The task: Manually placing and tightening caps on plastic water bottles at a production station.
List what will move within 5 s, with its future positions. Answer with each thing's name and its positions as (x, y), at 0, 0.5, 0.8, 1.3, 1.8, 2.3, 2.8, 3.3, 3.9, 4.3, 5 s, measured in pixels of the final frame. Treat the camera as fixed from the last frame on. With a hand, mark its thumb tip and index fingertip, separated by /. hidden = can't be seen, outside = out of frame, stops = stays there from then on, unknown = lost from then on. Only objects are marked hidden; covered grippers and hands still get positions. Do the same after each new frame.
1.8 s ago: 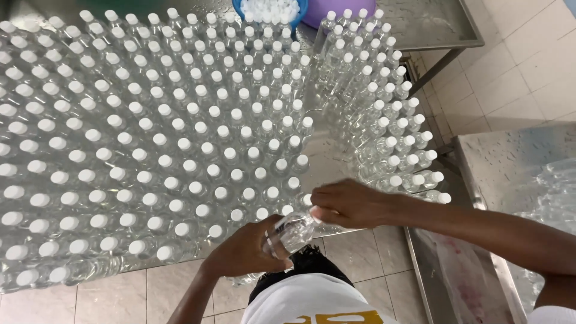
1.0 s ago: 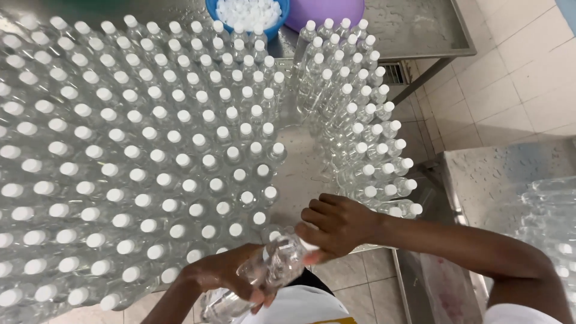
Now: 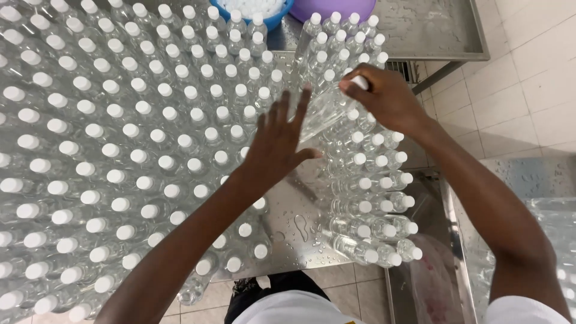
clear water bottle with white cap: (275, 83) (275, 83) (275, 83) (285, 96) (217, 212) (218, 241) (234, 259) (247, 313) (282, 214) (327, 126) hidden
left hand: (322, 157)/(307, 88) (193, 240)/(168, 198) (190, 267)/(161, 232) (222, 257)/(197, 218) (228, 255)/(211, 183) (210, 278)/(209, 217) (227, 290)/(230, 230) outside/(270, 304) (274, 218)/(306, 194) (268, 187)/(245, 128) (202, 270)/(170, 235)
right hand: (342, 85)/(343, 82) (323, 101)/(326, 90) (280, 85)/(285, 71) (276, 91)/(285, 82) (244, 201)/(231, 168) (242, 235)/(239, 197) (259, 240)/(258, 222) (289, 316)/(301, 286) (320, 191)/(314, 190) (324, 118)/(331, 109) (265, 102)/(268, 86)

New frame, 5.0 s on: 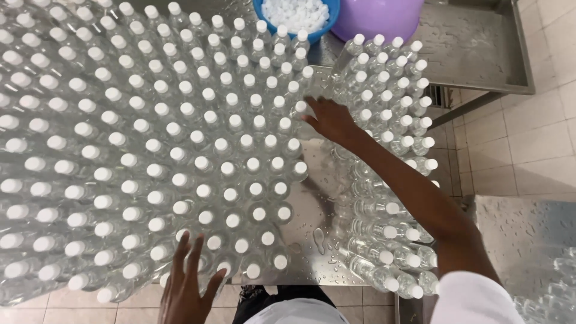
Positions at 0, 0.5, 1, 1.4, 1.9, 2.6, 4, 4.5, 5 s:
clear water bottle with white cap: (300, 113) (317, 145) (246, 262) (247, 275) (254, 298) (285, 274) (361, 161) stops
clear water bottle with white cap: (299, 172) (299, 172) (299, 172) (299, 172) (299, 172) (299, 172) (298, 171) (289, 240) (217, 245)
left hand: (224, 274)/(199, 235) (266, 258)/(247, 215) (240, 305)/(243, 241) (238, 313)/(242, 253) outside/(263, 283) (265, 318)/(275, 262) (265, 250)/(243, 210) (299, 282)/(269, 211) (230, 266)/(226, 236)
right hand: (301, 116)/(306, 101) (316, 148)/(319, 130) (285, 264)/(273, 235) (268, 260)/(294, 276) (281, 289)/(300, 290) (317, 257)/(321, 267) (297, 175)/(299, 162) (310, 232)/(308, 212) (280, 202)/(275, 191)

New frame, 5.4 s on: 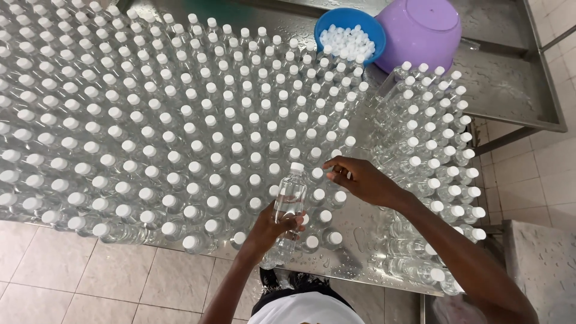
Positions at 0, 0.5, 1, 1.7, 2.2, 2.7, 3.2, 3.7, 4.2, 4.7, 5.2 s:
clear water bottle with white cap: (290, 202) (297, 219) (318, 236) (354, 235) (408, 185) (399, 183) hidden hidden hidden hidden hidden
clear water bottle with white cap: (347, 146) (347, 146) (347, 146) (347, 146) (347, 146) (347, 146) (347, 145) (366, 180) (293, 200) (286, 199) (292, 207)
left hand: (298, 222)/(295, 202) (297, 256)/(301, 216) (311, 269)/(320, 229) (328, 252)/(344, 213) (395, 229)/(399, 166) (319, 213)/(308, 175) (319, 233)/(308, 195) (366, 227)/(343, 168) (308, 221)/(296, 202) (290, 215)/(284, 204) (299, 242)/(292, 202)
right hand: (329, 175)/(324, 169) (327, 199)/(319, 185) (352, 225)/(349, 208) (376, 216)/(384, 235) (432, 176)/(430, 171) (403, 186)/(409, 176) (343, 146)/(348, 136) (381, 180)/(386, 156) (359, 179)/(353, 173) (340, 187)/(337, 187) (328, 190)/(316, 169)

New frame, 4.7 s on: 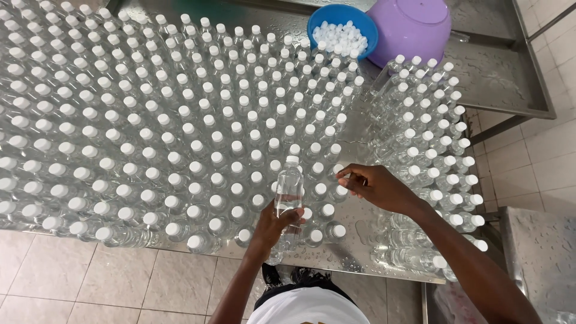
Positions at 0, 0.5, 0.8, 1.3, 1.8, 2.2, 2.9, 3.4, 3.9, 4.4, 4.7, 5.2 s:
clear water bottle with white cap: (289, 195) (296, 202) (303, 224) (315, 260) (341, 245) (381, 220) (395, 192) hidden hidden hidden hidden hidden
clear water bottle with white cap: (356, 87) (356, 87) (356, 87) (356, 87) (356, 87) (356, 87) (356, 87) (354, 86) (378, 103) (323, 194) (288, 231) (293, 239)
left hand: (294, 211)/(286, 201) (305, 236)/(295, 198) (303, 256)/(297, 206) (292, 291)/(324, 260) (331, 249)/(343, 225) (376, 219)/(399, 206) (323, 214)/(314, 176) (321, 230)/(304, 195) (327, 215)/(311, 186) (325, 226)/(318, 185) (277, 259)/(285, 223) (288, 271)/(295, 223)
right hand: (342, 181)/(339, 181) (331, 184)/(319, 164) (330, 207)/(344, 205) (352, 265)/(356, 234) (376, 233)/(392, 248) (424, 213)/(416, 232) (402, 196)/(405, 186) (359, 93)/(362, 79) (378, 101)/(383, 90) (347, 177)/(338, 161) (317, 217)/(320, 209) (321, 234)/(339, 233)

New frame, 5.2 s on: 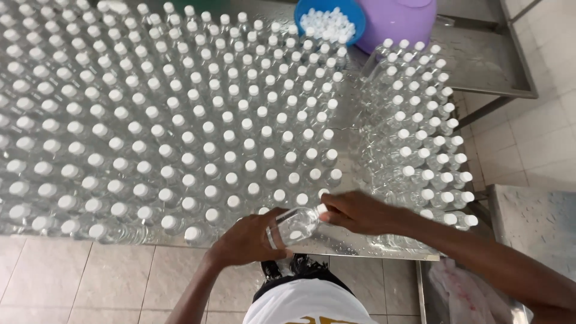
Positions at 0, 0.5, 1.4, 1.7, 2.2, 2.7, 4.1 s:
clear water bottle with white cap: (293, 226) (305, 248) (380, 216) (393, 194) (391, 191) hidden hidden
clear water bottle with white cap: (330, 110) (330, 110) (330, 110) (330, 110) (330, 110) (331, 110) (261, 194)
left hand: (291, 257)/(294, 209) (300, 282)/(317, 238) (356, 223)/(389, 195) (372, 212)/(368, 166) (336, 202)/(327, 169) (337, 201)/(324, 171) (266, 207)/(266, 197)
right hand: (322, 219)/(339, 216) (340, 250)/(342, 222) (422, 200)/(408, 209) (406, 197)/(407, 187) (407, 197)/(401, 188) (330, 111)/(329, 99) (286, 158)/(277, 147)

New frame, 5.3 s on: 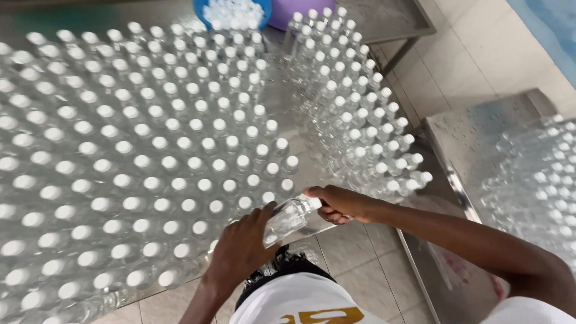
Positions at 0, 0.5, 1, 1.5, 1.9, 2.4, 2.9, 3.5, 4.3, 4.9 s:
clear water bottle with white cap: (286, 221) (323, 230) (341, 219) (367, 204) (353, 184) (358, 182) (362, 179) stops
left hand: (278, 245)/(274, 207) (313, 265)/(328, 239) (332, 248)/(334, 234) (358, 231)/(362, 195) (350, 205)/(337, 181) (356, 197)/(342, 179) (368, 204)/(336, 187) (372, 206)/(335, 199) (364, 220)/(364, 211) (281, 229)/(278, 213)
right hand: (305, 193)/(305, 194) (357, 205)/(353, 202) (372, 193)/(378, 215) (391, 189)/(385, 203) (355, 190)/(355, 182) (455, 161)/(450, 156) (435, 180)/(413, 168) (417, 183)/(414, 179) (460, 172)/(443, 174) (296, 173)/(300, 163)

